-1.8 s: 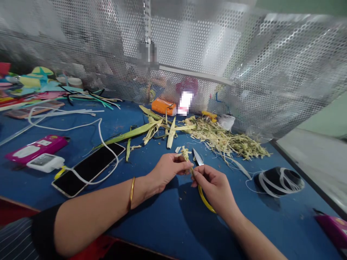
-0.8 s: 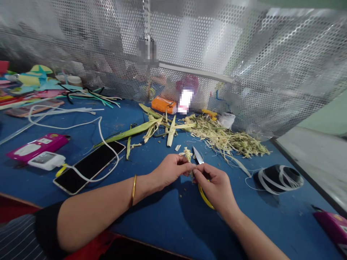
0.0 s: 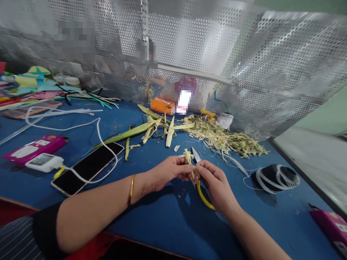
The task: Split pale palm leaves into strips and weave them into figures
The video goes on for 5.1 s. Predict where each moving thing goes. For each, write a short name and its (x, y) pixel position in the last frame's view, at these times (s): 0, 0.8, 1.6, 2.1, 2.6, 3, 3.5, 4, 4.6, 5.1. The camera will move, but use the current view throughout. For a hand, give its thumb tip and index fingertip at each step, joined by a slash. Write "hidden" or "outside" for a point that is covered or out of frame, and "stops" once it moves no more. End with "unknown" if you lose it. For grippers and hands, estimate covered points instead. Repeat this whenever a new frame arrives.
small woven palm leaf figure: (189, 160) (185, 162) (186, 164) (182, 156) (182, 156) (184, 159) (182, 155) (184, 161) (184, 160) (187, 158)
left hand: (199, 168)/(195, 172) (195, 166)/(189, 166) (194, 170)/(190, 169) (190, 164)/(187, 161) (190, 163)/(187, 161) (192, 168)/(189, 165) (190, 161)/(187, 158) (192, 168)/(189, 164) (191, 161)/(185, 162) (192, 160)/(187, 161)
right hand: (195, 165)/(195, 174) (193, 169)/(194, 177) (193, 170)/(195, 178) (188, 172)/(189, 180) (187, 172)/(188, 179) (181, 175)/(187, 185) (194, 169)/(195, 177) (189, 175)/(191, 185) (189, 174)/(189, 183) (188, 174)/(188, 183)

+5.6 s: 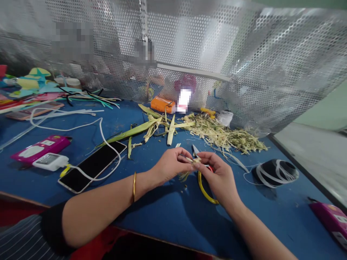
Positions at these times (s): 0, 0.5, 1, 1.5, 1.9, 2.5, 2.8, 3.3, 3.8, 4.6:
small woven palm leaf figure: (192, 161) (195, 162) (194, 157) (186, 147) (183, 143) (176, 139) (176, 141) (176, 143) (177, 144) (186, 148)
scissors with yellow and red handles: (201, 169) (201, 169) (201, 169) (205, 165) (212, 154) (205, 159) (204, 159) (203, 160) (204, 161) (205, 165)
left hand: (198, 169)/(192, 160) (202, 167)/(198, 168) (197, 162)/(194, 161) (187, 149)/(185, 147) (183, 145)/(179, 141) (175, 141)/(175, 140) (175, 142)/(177, 142) (177, 144)/(177, 144) (177, 145)/(178, 145) (188, 148)/(185, 147)
right hand: (196, 162)/(198, 155) (197, 161)/(201, 154) (204, 160)/(205, 155) (215, 178)/(210, 164) (211, 164)/(209, 149) (207, 169)/(204, 154) (207, 169)/(204, 154) (208, 169)/(203, 154) (211, 171)/(205, 156) (208, 171)/(208, 163)

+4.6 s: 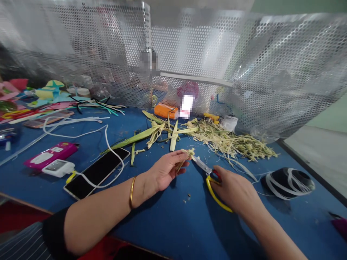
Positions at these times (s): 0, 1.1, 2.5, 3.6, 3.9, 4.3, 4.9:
small woven palm leaf figure: (189, 155) (199, 169) (203, 172) (205, 171) (227, 158) (227, 158) (224, 158)
left hand: (191, 155)/(188, 154) (205, 172)/(200, 169) (207, 178)/(203, 178) (200, 175)/(201, 181) (191, 162)/(191, 166) (179, 155)/(177, 154) (220, 162)/(215, 165)
right hand: (213, 179)/(213, 170) (206, 171)/(205, 172) (201, 171)/(201, 171) (208, 167)/(208, 167) (234, 155)/(234, 154) (235, 154)/(234, 153) (226, 155)/(226, 155)

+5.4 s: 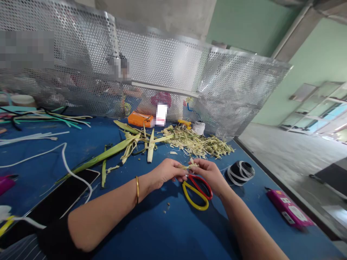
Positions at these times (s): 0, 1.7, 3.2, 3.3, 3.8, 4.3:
scissors with yellow and red handles: (187, 178) (198, 174) (188, 168) stops
pale tapered palm leaf: (163, 139) (163, 139) (164, 154) (169, 162) (170, 165) (172, 168)
left hand: (190, 173)/(187, 176) (114, 138)/(118, 139) (156, 158)/(154, 163) (163, 166)/(160, 171) (166, 173)/(160, 176) (167, 175)/(162, 178)
right hand: (190, 167)/(189, 165) (202, 183)/(200, 174) (173, 158)/(172, 158) (169, 161)/(170, 162) (202, 143)/(204, 147) (182, 156)/(182, 157)

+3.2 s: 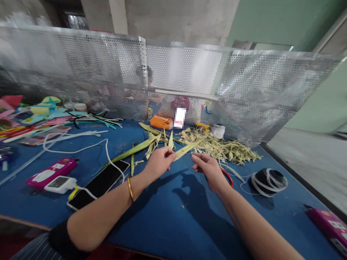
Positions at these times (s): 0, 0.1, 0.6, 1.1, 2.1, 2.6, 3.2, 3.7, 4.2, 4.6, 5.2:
pale tapered palm leaf: (183, 151) (188, 159) (188, 163) (190, 166) (191, 160) (183, 169) (179, 165) (183, 164) (184, 159) (184, 159) (179, 158)
left hand: (176, 154)/(174, 159) (183, 162)/(179, 166) (185, 169)/(179, 171) (186, 171)/(181, 173) (189, 168)/(184, 173) (185, 164)/(182, 168) (182, 161)/(177, 165) (180, 164)/(183, 159) (181, 169)/(179, 165) (186, 174)/(182, 168) (188, 162)/(185, 172)
right hand: (192, 156)/(191, 156) (188, 158)/(189, 160) (222, 145)/(224, 148) (200, 155)/(201, 157) (187, 161)/(189, 167) (185, 169)/(187, 176) (185, 174)/(185, 177) (186, 170)/(188, 177) (189, 166)/(188, 170) (189, 165)/(188, 169) (194, 163)/(195, 169)

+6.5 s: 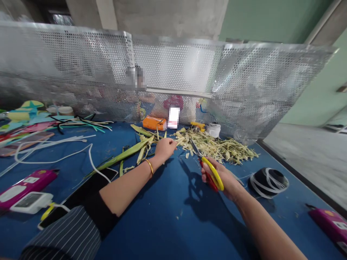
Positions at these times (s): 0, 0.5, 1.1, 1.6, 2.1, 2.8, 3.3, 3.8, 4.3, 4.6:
scissors with yellow and red handles: (201, 156) (200, 159) (201, 160) (199, 168) (199, 170) (194, 170) stops
pale tapered palm leaf: (177, 142) (186, 146) (187, 147) (173, 161) (180, 201) (192, 205) (204, 204) (193, 202) (187, 213) (185, 212)
left hand: (177, 142)/(177, 149) (185, 146)/(185, 153) (188, 146)/(187, 152) (186, 145)/(188, 146) (179, 167)/(177, 170) (185, 176)/(184, 177) (187, 182)/(187, 182) (184, 174)/(182, 174) (186, 175)/(187, 181) (187, 174)/(186, 181)
right hand: (200, 167)/(200, 162) (196, 169)/(199, 165) (195, 166)/(200, 171) (201, 174)/(204, 168) (201, 171)/(203, 172) (186, 178)/(190, 182) (191, 173)/(194, 179) (187, 175)/(190, 179) stops

